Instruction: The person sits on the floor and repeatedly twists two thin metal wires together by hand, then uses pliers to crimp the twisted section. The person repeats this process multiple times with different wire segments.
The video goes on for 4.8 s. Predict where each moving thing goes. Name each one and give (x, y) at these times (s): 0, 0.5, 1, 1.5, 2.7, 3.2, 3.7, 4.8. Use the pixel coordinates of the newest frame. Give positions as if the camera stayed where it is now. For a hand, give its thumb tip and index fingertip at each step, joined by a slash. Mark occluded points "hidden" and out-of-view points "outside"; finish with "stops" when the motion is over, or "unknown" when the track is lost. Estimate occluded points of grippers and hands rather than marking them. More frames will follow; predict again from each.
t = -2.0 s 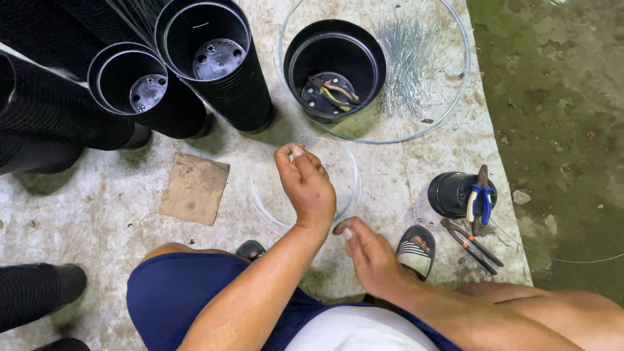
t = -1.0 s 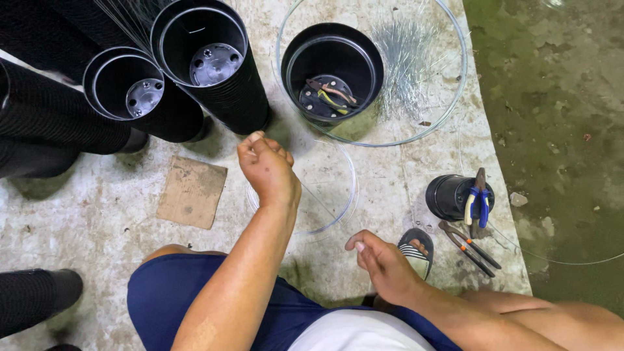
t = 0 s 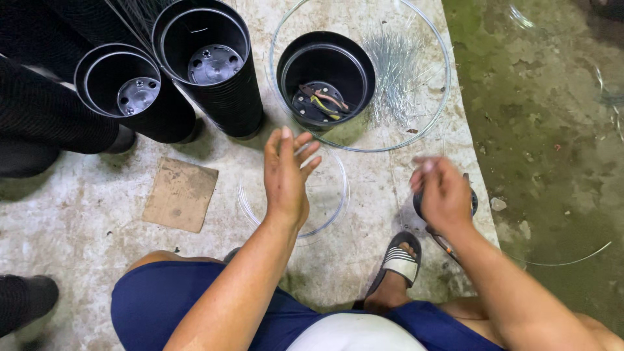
long curved silver wire: hidden hidden hidden (352, 204) (400, 199) (346, 216) (341, 220) (348, 183)
left hand: (285, 133)/(285, 128) (351, 201)/(360, 182) (332, 270)/(344, 255) (299, 186)/(312, 160) (277, 170)/(243, 158) (270, 159)/(281, 155) (291, 159)/(302, 152) (336, 184)/(340, 183)
right hand: (427, 166)/(417, 166) (389, 160)/(402, 149) (370, 193)/(373, 184) (352, 211)/(359, 212) (436, 165)/(433, 159) (410, 184)/(401, 168) (353, 228)/(340, 230) (356, 188)/(358, 163)

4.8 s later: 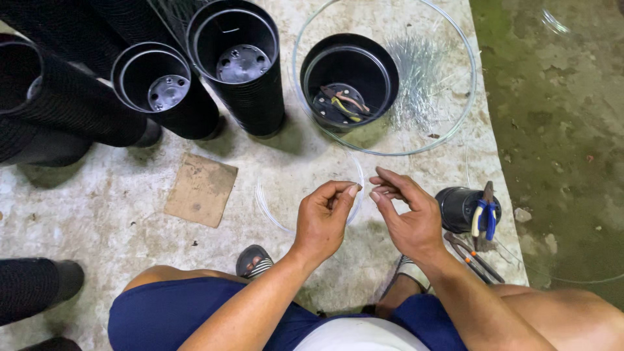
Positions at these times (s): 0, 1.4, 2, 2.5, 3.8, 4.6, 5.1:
long curved silver wire: (367, 191) (327, 224) (329, 227) (339, 212) (343, 181) (334, 191) (327, 180)
left hand: (355, 192)/(359, 190) (317, 167)/(327, 171) (325, 171)/(333, 175) (282, 178)/(289, 182) (285, 165)/(278, 146) (364, 215)/(365, 212) (362, 212)/(363, 212)
right hand: (375, 197)/(379, 171) (336, 241)/(334, 233) (336, 237)/(333, 237) (390, 220)/(390, 216) (395, 201)/(396, 202) (367, 220)/(366, 220) (374, 219)/(368, 219)

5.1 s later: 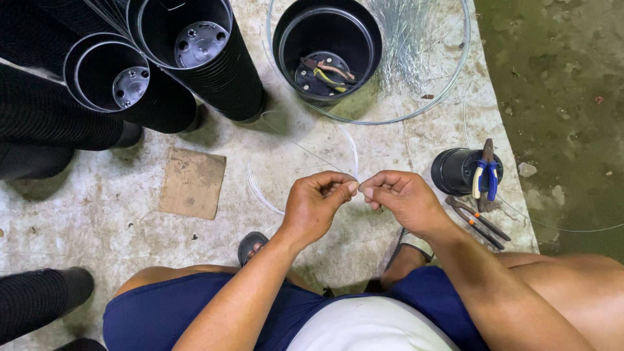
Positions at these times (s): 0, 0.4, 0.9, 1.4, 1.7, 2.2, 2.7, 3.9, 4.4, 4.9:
long curved silver wire: (314, 156) (314, 156) (337, 148) (331, 141) (327, 124) (344, 160) (321, 124) (356, 189) (363, 196) (375, 194)
left hand: (354, 187)/(356, 186) (355, 189)/(356, 186) (354, 195)/(348, 200) (353, 199)/(348, 202) (358, 205)/(358, 201) (358, 203)/(352, 216) (362, 204)/(360, 203) (362, 211)/(359, 212) (363, 205)/(367, 189) (369, 202)/(376, 196)
right hand: (369, 192)/(363, 192) (367, 194)/(365, 194) (363, 200)/(362, 197) (371, 203)/(362, 196) (377, 202)/(376, 211) (369, 221)/(371, 208) (380, 200)/(374, 205) (376, 233)/(378, 217) (387, 196)/(385, 195) (402, 183)/(397, 185)

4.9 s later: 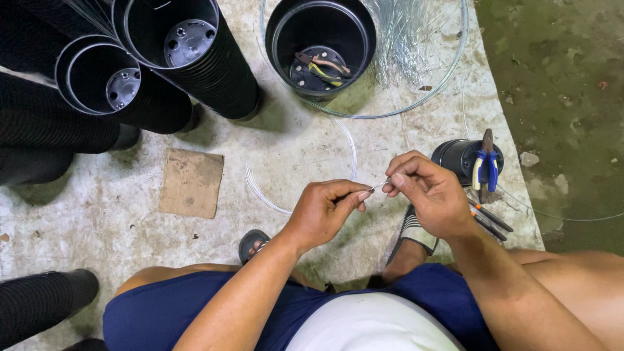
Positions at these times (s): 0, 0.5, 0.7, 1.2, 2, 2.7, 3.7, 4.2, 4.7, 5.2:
long curved silver wire: (371, 190) (410, 168) (434, 168) (373, 176) (358, 176) (327, 146) (303, 130) (346, 162) (342, 165) (337, 164)
short silver tie wire: hidden hidden hidden hidden hidden (381, 71) (437, 79) (357, 157) (354, 150) (351, 153)
left hand: (365, 198)/(372, 192) (350, 197)/(354, 189) (353, 207)/(355, 202) (361, 182)/(357, 155) (352, 178)/(353, 165) (330, 146)/(336, 138) (305, 119)/(311, 114) (343, 152)/(348, 146) (343, 156)/(352, 152) (341, 167)/(341, 151)
right hand: (397, 179)/(392, 180) (500, 127)/(494, 139) (553, 116)/(548, 137) (406, 158)/(401, 161) (373, 170)/(372, 168) (381, 70)/(396, 78) (432, 78)/(433, 75) (363, 159)/(359, 157) (362, 155)/(357, 145) (367, 148)/(364, 149)

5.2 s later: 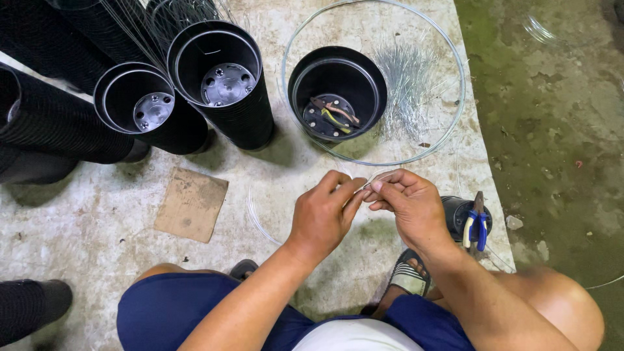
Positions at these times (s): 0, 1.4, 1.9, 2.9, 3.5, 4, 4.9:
short silver tie wire: (367, 185) (374, 178) (362, 189) (360, 192) (358, 190) (358, 196) (362, 197)
left hand: (360, 196)/(361, 181) (351, 187)/(353, 180) (355, 193)/(357, 187) (354, 197)/(357, 196) (349, 191)/(352, 192) (354, 201)/(354, 198) (355, 204)/(357, 203)
right hand: (378, 183)/(376, 183) (382, 184)/(373, 178) (375, 188)/(370, 184) (371, 192)/(367, 189) (364, 199)/(364, 190) (372, 201)/(368, 192) (371, 206)/(365, 203)

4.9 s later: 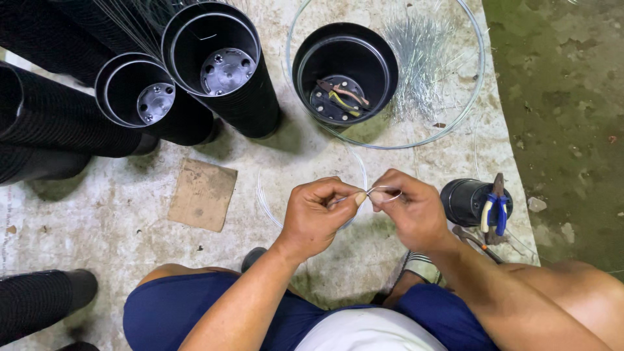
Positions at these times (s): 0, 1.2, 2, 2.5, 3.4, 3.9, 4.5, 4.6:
long curved silver wire: (359, 195) (361, 202) (357, 198) (353, 200) (358, 204) (368, 221) (358, 209) (358, 209)
short silver tie wire: (369, 192) (371, 197) (364, 195) (365, 194) (368, 201) (378, 217) (368, 206) (368, 204)
left hand: (360, 201)/(363, 199) (363, 207)/(365, 203) (358, 199)/(359, 191) (359, 203)/(362, 192) (361, 210)/(361, 204) (367, 226)/(373, 220) (360, 215)/(362, 204) (360, 215)/(363, 203)
right hand: (378, 201)/(372, 198) (381, 194)/(381, 190) (375, 200)/(372, 200) (370, 204)/(366, 203) (377, 198)/(373, 199) (383, 209)/(380, 217) (377, 208)/(370, 211) (378, 206)/(374, 212)

